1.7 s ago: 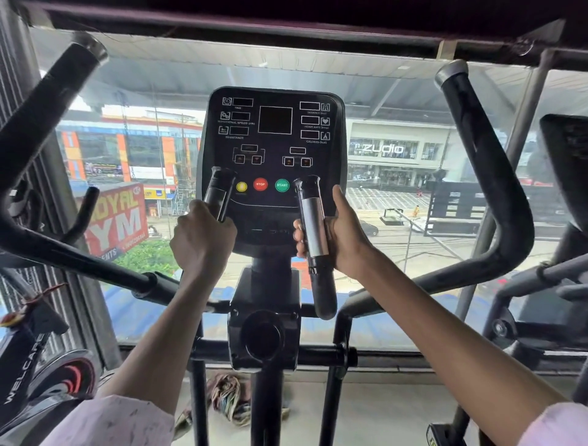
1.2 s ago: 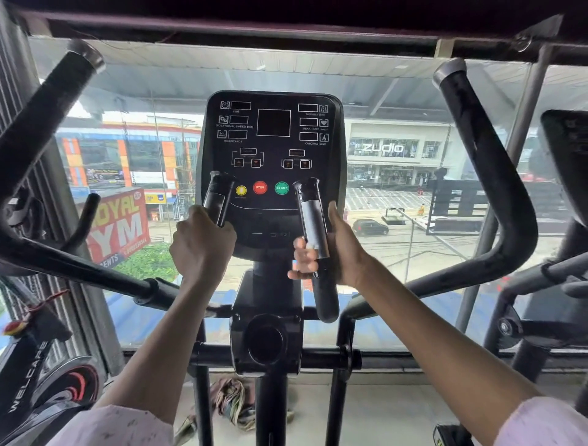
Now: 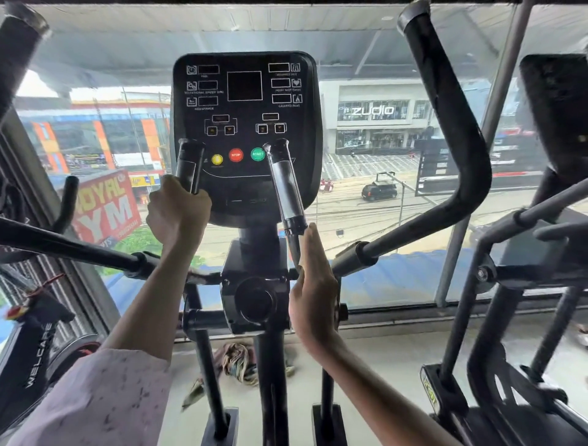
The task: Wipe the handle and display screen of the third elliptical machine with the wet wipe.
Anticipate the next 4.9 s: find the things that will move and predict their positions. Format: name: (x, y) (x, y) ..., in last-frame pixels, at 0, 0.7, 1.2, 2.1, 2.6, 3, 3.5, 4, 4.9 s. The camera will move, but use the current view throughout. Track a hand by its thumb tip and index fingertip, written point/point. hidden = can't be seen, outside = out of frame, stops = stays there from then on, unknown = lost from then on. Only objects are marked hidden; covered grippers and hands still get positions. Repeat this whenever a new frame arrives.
left hand: (192, 194)/(179, 189) (192, 195)/(178, 190) (195, 192)/(179, 190) (197, 190)/(178, 191) (196, 189)/(170, 182) (194, 190)/(174, 186) (195, 189)/(177, 188) (196, 187)/(172, 182) (197, 187)/(179, 187)
right hand: (312, 275)/(314, 231) (322, 260)/(314, 242) (322, 267)/(315, 246) (320, 280)/(314, 257) (320, 278)/(312, 256) (323, 276)/(313, 259) (314, 267)/(302, 263) (302, 246)/(293, 265) (323, 244)/(299, 265)

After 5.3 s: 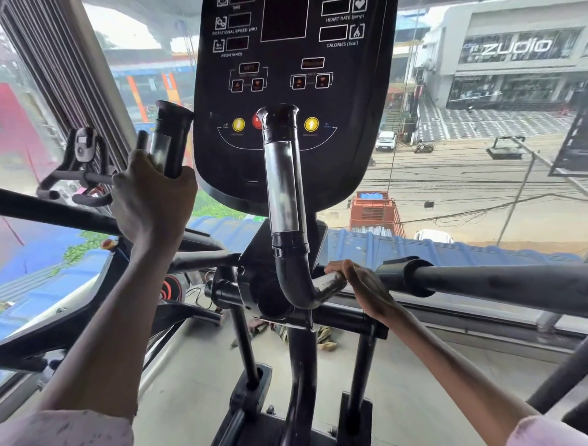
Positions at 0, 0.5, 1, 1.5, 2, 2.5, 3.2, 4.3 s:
left hand: (177, 170)/(158, 166) (178, 169)/(157, 164) (178, 169)/(155, 159) (176, 170)/(158, 164) (180, 172)/(160, 169) (177, 171)/(146, 153) (178, 171)/(157, 168) (178, 172)/(156, 167)
right hand: (348, 258)/(323, 275) (347, 248)/(318, 280) (353, 261)/(322, 272) (343, 266)/(313, 275) (335, 275)/(303, 275) (337, 296)/(322, 268) (366, 252)/(329, 272) (375, 273)/(329, 277)

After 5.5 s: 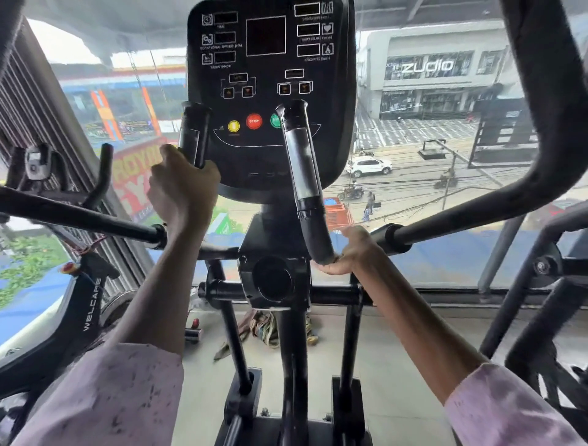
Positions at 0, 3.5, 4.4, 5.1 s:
right hand: (345, 234)/(338, 254) (329, 266)/(346, 262) (308, 251)/(323, 248) (266, 241)/(292, 233)

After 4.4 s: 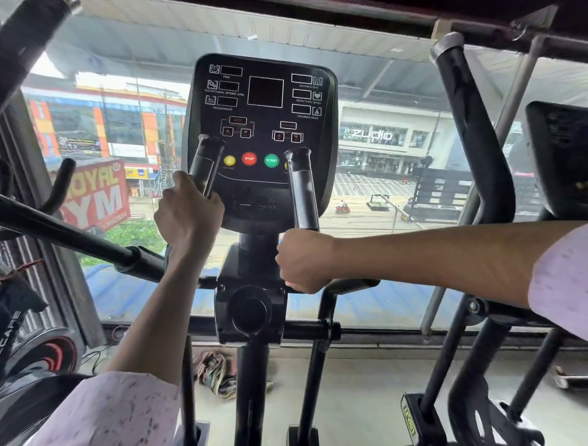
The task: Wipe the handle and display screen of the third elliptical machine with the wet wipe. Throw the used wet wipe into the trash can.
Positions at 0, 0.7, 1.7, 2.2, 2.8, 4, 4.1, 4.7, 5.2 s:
left hand: (205, 193)/(187, 186) (208, 193)/(189, 186) (204, 192)/(189, 186) (205, 202)/(188, 189) outside unknown
right hand: (299, 278)/(313, 276) (271, 265)/(293, 259) (303, 181)/(288, 218) (328, 245)/(314, 251) (289, 444)/(287, 438) unknown

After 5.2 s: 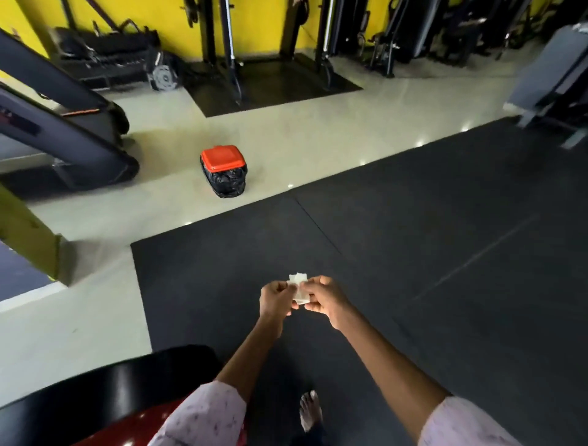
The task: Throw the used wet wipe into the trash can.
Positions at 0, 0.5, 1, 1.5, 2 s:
white wet wipe: (299, 288) (259, 184) (214, 123) (211, 91) (207, 87)
left hand: (292, 288)/(296, 295) (253, 181)/(257, 184) (211, 125)/(213, 125) (209, 91)/(211, 93) (206, 90)/(207, 88)
right hand: (303, 286)/(303, 285) (258, 177)/(258, 181) (214, 121)/(215, 123) (212, 91)/(211, 91) (208, 88)/(208, 90)

